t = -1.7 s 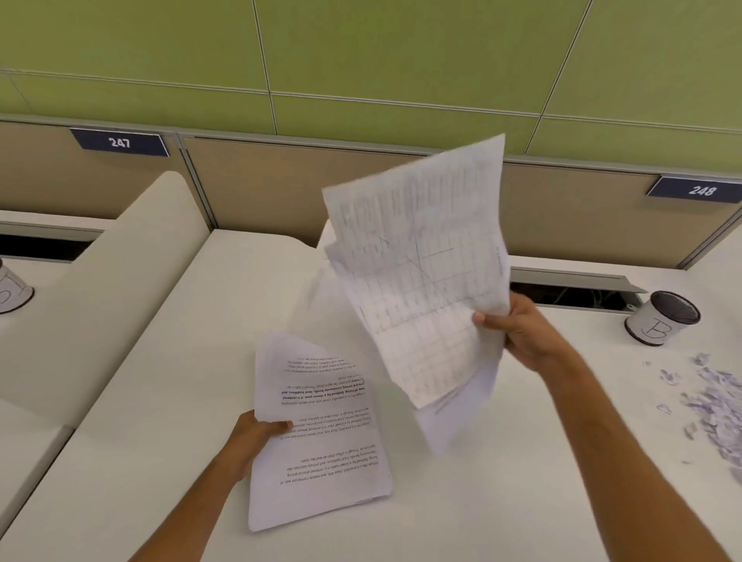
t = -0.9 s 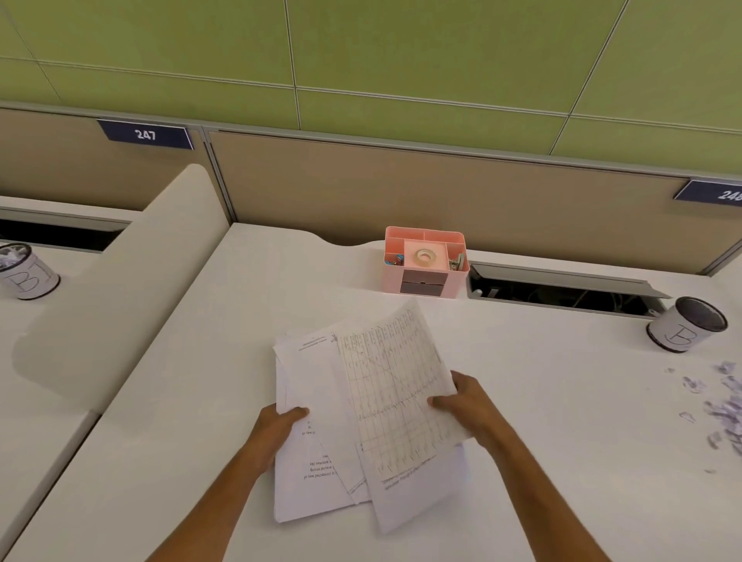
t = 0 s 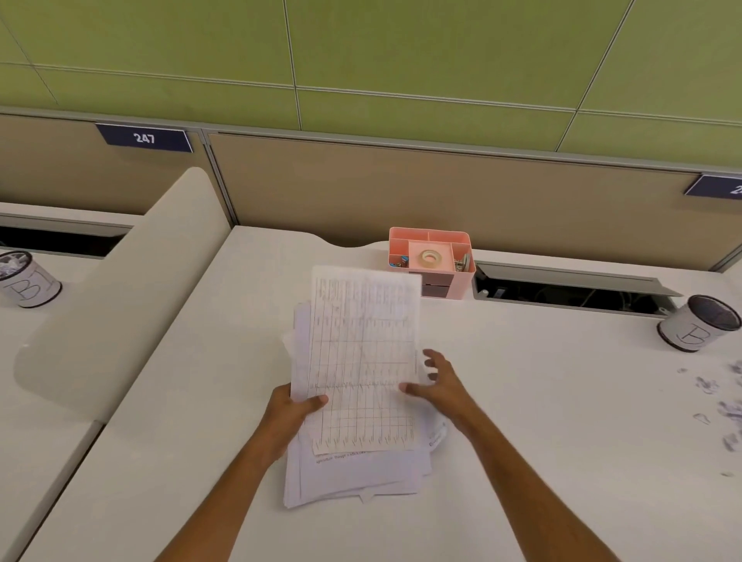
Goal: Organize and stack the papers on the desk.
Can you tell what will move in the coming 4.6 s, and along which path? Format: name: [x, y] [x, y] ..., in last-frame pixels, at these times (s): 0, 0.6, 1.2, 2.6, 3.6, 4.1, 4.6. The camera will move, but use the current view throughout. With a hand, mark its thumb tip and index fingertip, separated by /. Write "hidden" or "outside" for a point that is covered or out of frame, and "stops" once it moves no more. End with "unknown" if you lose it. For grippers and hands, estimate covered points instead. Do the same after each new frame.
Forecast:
stack of papers with handwritten table on top: [364, 365] [418, 349] [410, 372] [395, 370] [401, 387] stops
left hand: [327, 396]/[324, 382] [378, 362]/[366, 328] [381, 361]/[368, 334] [352, 386]/[345, 362] [323, 376]/[325, 343] [330, 387]/[325, 358] [346, 392]/[336, 366]
right hand: [397, 385]/[418, 355] [444, 369]/[455, 343] [444, 376]/[446, 355] [452, 407]/[453, 388] [473, 393]/[475, 360] [463, 406]/[463, 380] [457, 407]/[461, 382]

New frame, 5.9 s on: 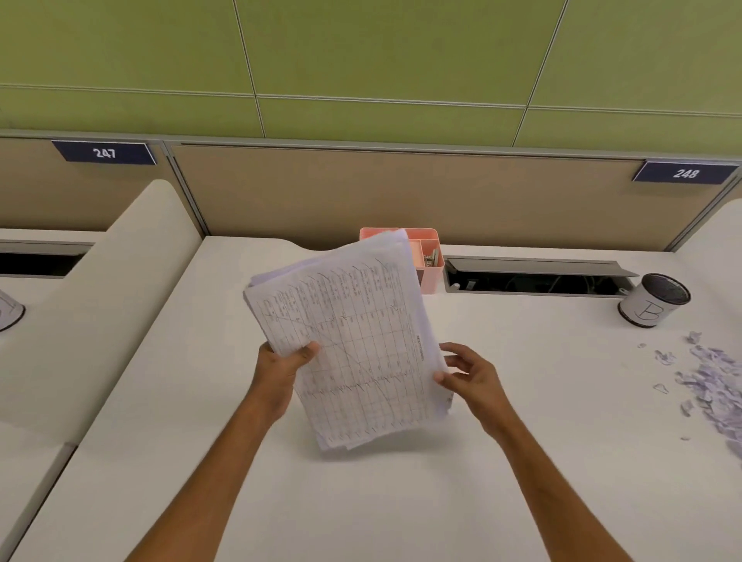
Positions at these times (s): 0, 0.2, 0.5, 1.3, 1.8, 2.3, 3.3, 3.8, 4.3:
stack of papers with handwritten table on top: [351, 344] [372, 343] [377, 356] [370, 366] [367, 373] [370, 394] [389, 360] [385, 371] [381, 373]
left hand: [323, 345]/[314, 323] [337, 341]/[333, 322] [343, 348]/[337, 332] [308, 308]/[305, 302] [298, 327]/[308, 316] [344, 353]/[327, 349] [346, 389]/[338, 366] [321, 366]/[318, 347] [327, 382]/[313, 363]
right hand: [432, 373]/[438, 349] [404, 373]/[408, 353] [403, 379]/[409, 362] [405, 373]/[408, 343] [400, 370]/[402, 353] [398, 375]/[400, 367] [428, 371]/[428, 358] [452, 377]/[449, 356] [435, 394]/[441, 370]

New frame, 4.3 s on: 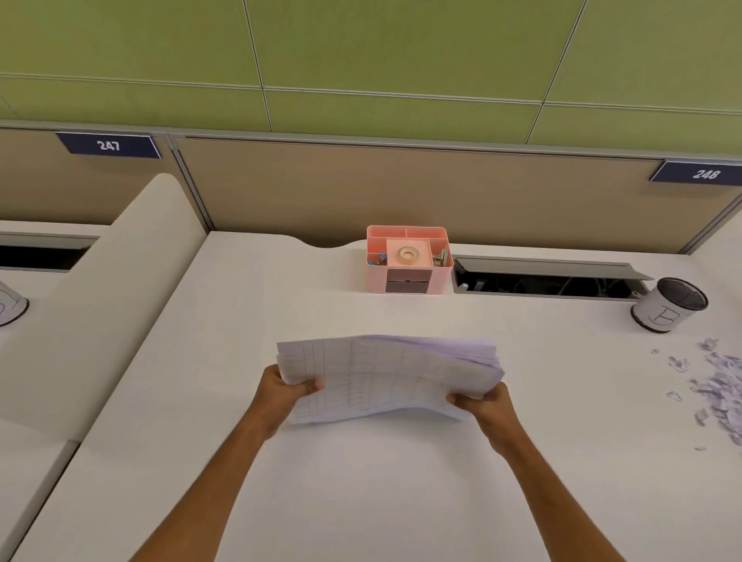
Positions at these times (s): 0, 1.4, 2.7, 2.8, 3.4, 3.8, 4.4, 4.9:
stack of papers with handwritten table on top: [388, 377] [390, 390] [367, 370] [355, 370] [282, 382] [240, 354] [197, 350] [194, 358]
left hand: [333, 386]/[319, 365] [333, 404]/[326, 389] [342, 388]/[333, 366] [328, 385]/[321, 363] [243, 375]/[245, 355] [194, 371]/[193, 354] [129, 374]/[129, 368] [135, 393]/[134, 390]
right hand: [444, 399]/[450, 375] [445, 414]/[446, 390] [397, 423]/[401, 399] [401, 412]/[405, 391] [333, 384]/[325, 377] [286, 377]/[280, 366] [237, 373]/[233, 362] [227, 373]/[231, 373]

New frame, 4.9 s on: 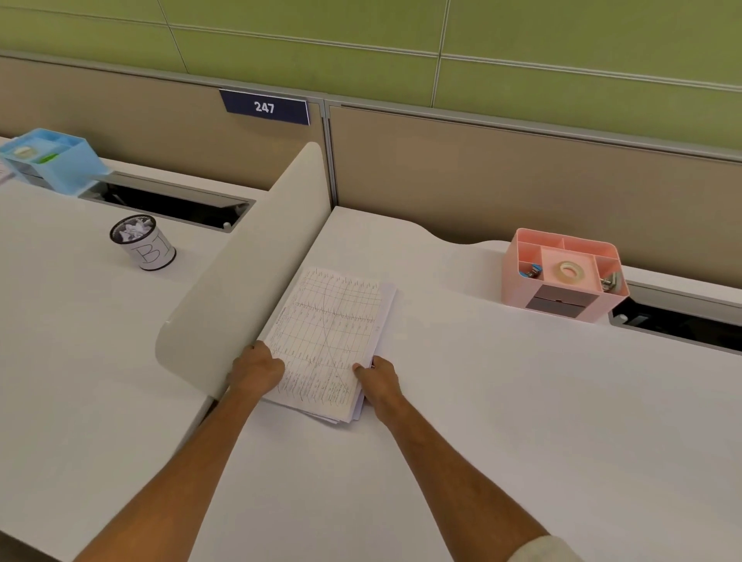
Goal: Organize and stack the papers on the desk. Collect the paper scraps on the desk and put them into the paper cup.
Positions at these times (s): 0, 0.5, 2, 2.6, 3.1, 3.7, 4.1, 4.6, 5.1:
left hand: [270, 366]/[268, 362] [295, 367]/[285, 349] outside outside outside outside outside outside outside
right hand: [356, 365]/[356, 364] [402, 378]/[415, 368] outside outside outside outside outside outside outside

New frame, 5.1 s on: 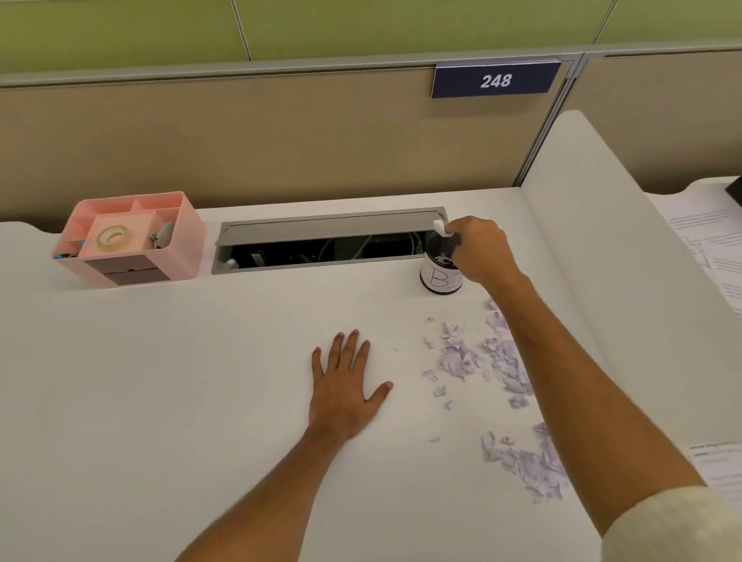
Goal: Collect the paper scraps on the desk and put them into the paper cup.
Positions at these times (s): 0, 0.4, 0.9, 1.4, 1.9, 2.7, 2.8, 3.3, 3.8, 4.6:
pile of paper scraps: [493, 377] [493, 377] [534, 389] [496, 364] [493, 363] [473, 351] [470, 345] [456, 343] [456, 343] [468, 340]
right hand: [461, 245]/[448, 231] [528, 339]/[530, 352] [529, 444]/[580, 414] [480, 381]/[514, 351] [528, 432]/[576, 420] [457, 412]/[456, 362] [459, 401]/[451, 369] [478, 300]/[473, 299] [449, 251]/[446, 236] [524, 336]/[554, 322]

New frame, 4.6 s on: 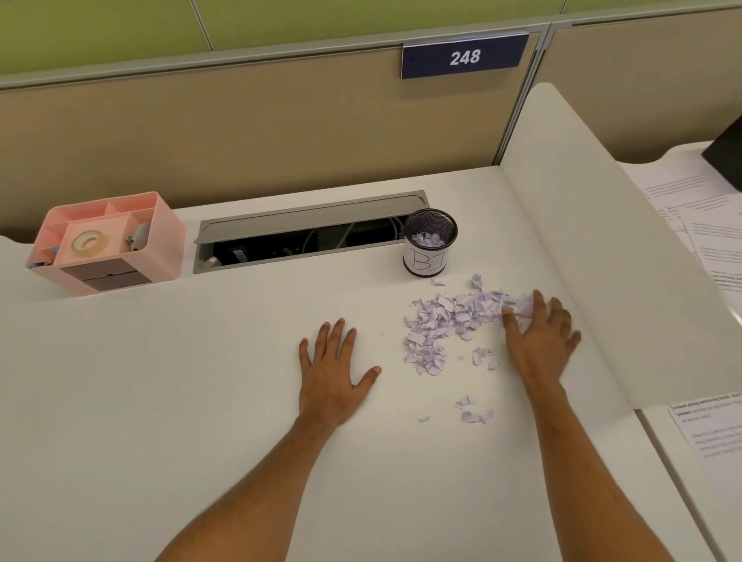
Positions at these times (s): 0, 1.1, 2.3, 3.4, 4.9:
pile of paper scraps: [454, 321] [435, 331] [431, 336] [427, 342] [421, 339]
right hand: [508, 312]/[537, 297] [469, 286]/[452, 285] [513, 303]/[508, 292] [416, 413]/[470, 358] [437, 229]/[423, 217]

